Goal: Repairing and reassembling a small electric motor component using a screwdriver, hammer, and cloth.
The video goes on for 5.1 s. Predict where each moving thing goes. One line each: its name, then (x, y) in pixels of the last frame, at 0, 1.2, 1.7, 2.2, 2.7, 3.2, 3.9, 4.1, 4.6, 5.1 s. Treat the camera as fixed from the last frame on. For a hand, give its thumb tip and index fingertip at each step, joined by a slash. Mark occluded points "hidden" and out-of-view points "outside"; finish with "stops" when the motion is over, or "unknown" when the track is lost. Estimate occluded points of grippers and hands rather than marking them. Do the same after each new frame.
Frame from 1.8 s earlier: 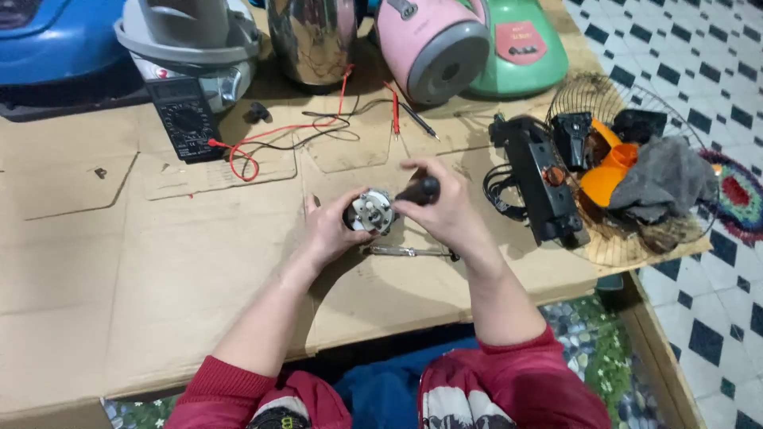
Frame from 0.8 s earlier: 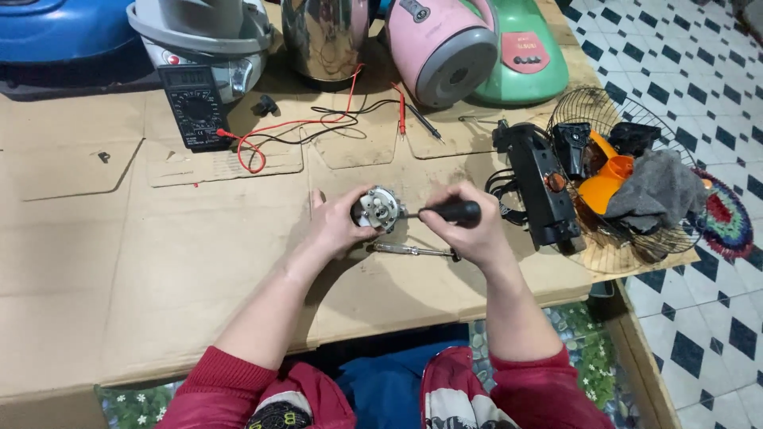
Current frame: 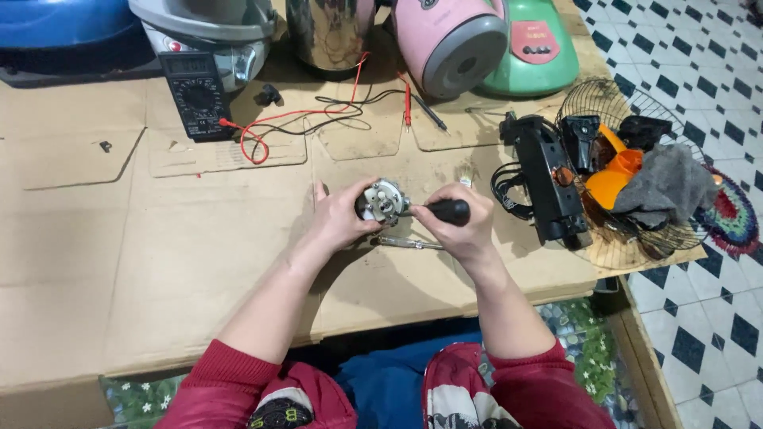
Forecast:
black-handled screwdriver: (434, 211) (433, 214) (422, 207) (433, 209) (425, 208) (425, 205) (427, 203) (425, 198) (424, 203) (421, 206)
right hand: (414, 204)/(428, 206) (426, 223)/(418, 206) (416, 214)/(427, 185) (413, 201)/(441, 202) (421, 219)/(420, 196) (426, 218)/(421, 187) (427, 211)/(431, 196) (426, 192)/(435, 183) (433, 191)/(426, 189) (432, 203)/(431, 209)

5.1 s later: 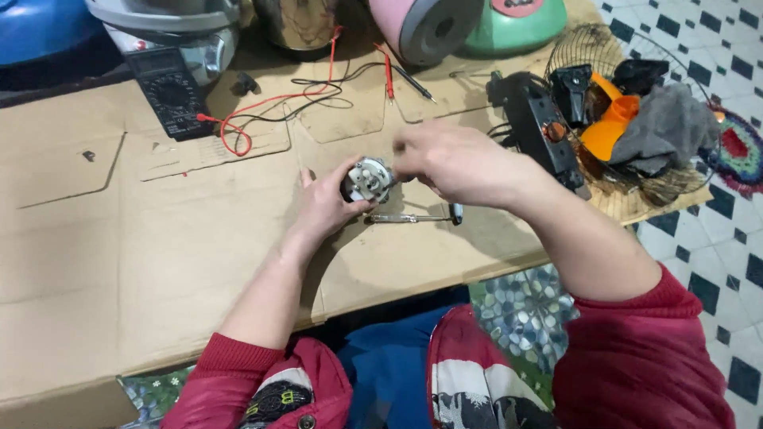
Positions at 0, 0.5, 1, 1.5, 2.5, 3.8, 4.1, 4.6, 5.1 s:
black-handled screwdriver: (399, 176) (411, 176) (433, 180) (453, 181) (450, 168) stops
clear tester screwdriver with brass cap: (408, 218) (408, 218) (408, 218) (408, 218) (436, 179) (398, 191) (396, 186) (401, 185) (408, 179)
right hand: (411, 172)/(411, 178) (409, 177)/(426, 165) (452, 182)/(458, 180) (465, 202)/(465, 180) (424, 193)/(432, 170) (388, 195)/(394, 193) (390, 195)/(388, 196) (386, 194)/(398, 183) (401, 191)/(398, 183)

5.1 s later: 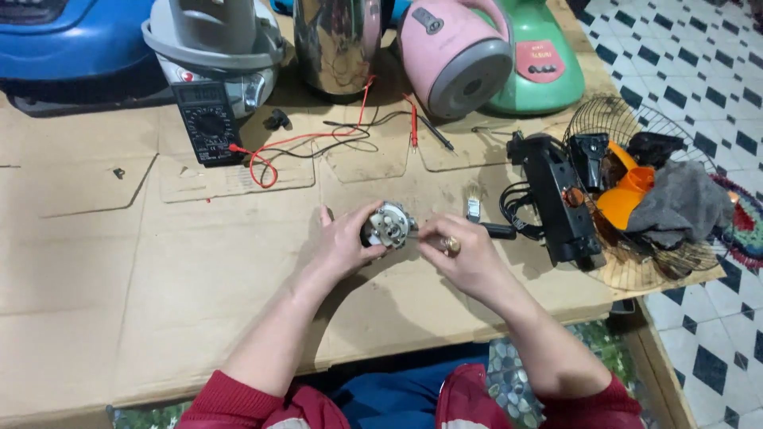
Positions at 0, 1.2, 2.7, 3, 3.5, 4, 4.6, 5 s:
clear tester screwdriver with brass cap: (434, 241) (441, 234) (413, 237) (411, 237) (425, 207) (420, 209) stops
right hand: (421, 246)/(420, 238) (431, 242)/(427, 240) (390, 232)/(405, 231) (396, 236)/(397, 235) (410, 210)/(412, 202) (406, 208)/(407, 202) (404, 202)/(405, 197) (403, 207)/(403, 204)

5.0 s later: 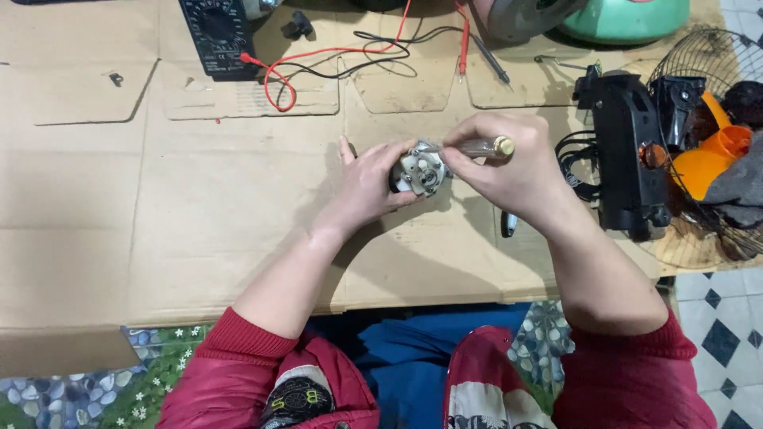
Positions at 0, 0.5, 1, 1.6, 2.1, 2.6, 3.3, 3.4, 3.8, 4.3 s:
clear tester screwdriver with brass cap: (467, 148) (459, 147) (465, 159) (512, 161) (494, 173) (485, 167) (458, 142) (457, 142) (450, 155) (504, 190)
right hand: (447, 147)/(448, 143) (441, 149)/(441, 145) (452, 159)/(440, 172) (485, 169)/(493, 162) (474, 156)/(488, 165) (458, 158)/(469, 163) (438, 145)/(438, 138) (438, 147)/(438, 139) (439, 162)/(432, 165) (490, 205)/(483, 186)

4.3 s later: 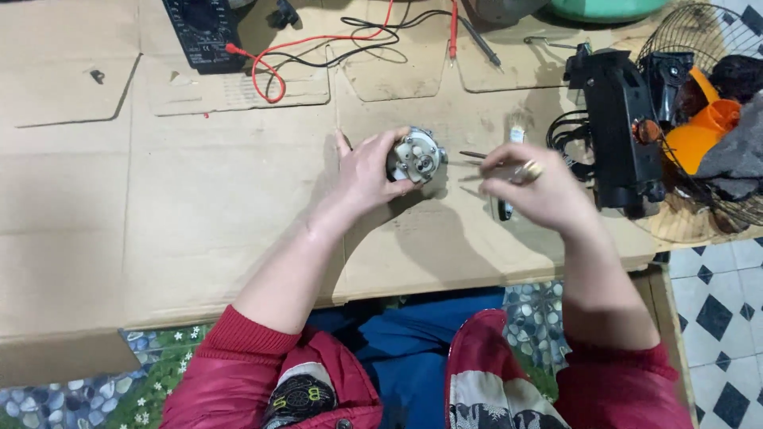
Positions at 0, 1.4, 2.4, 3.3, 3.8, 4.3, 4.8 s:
clear tester screwdriver with brass cap: (502, 174) (475, 175) (491, 161) (472, 149) (479, 149) (468, 135) hidden
right hand: (488, 189)/(481, 171) (459, 187)/(460, 179) (487, 164)/(478, 166) (464, 148)/(476, 138) (485, 154)/(476, 156) (473, 146)/(460, 138) (469, 132)/(466, 144)

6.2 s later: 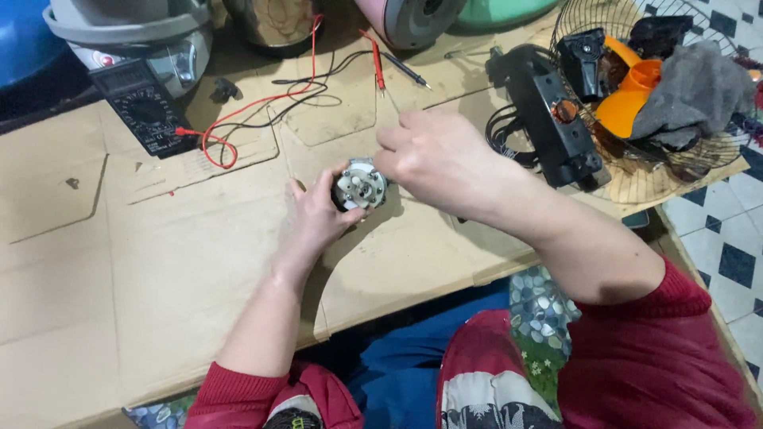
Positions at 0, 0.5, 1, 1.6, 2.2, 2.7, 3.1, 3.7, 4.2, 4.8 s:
clear tester screwdriver with brass cap: (397, 117) hidden hidden (409, 159) hidden hidden hidden hidden hidden hidden
right hand: (387, 140)/(396, 162) (386, 149)/(389, 167) (377, 169)/(390, 182) (410, 147)/(427, 156) (365, 147)/(372, 156) (364, 141)/(372, 154) (367, 141)/(379, 156) (364, 147)/(377, 159) (357, 141)/(372, 152) (352, 149)/(365, 158)

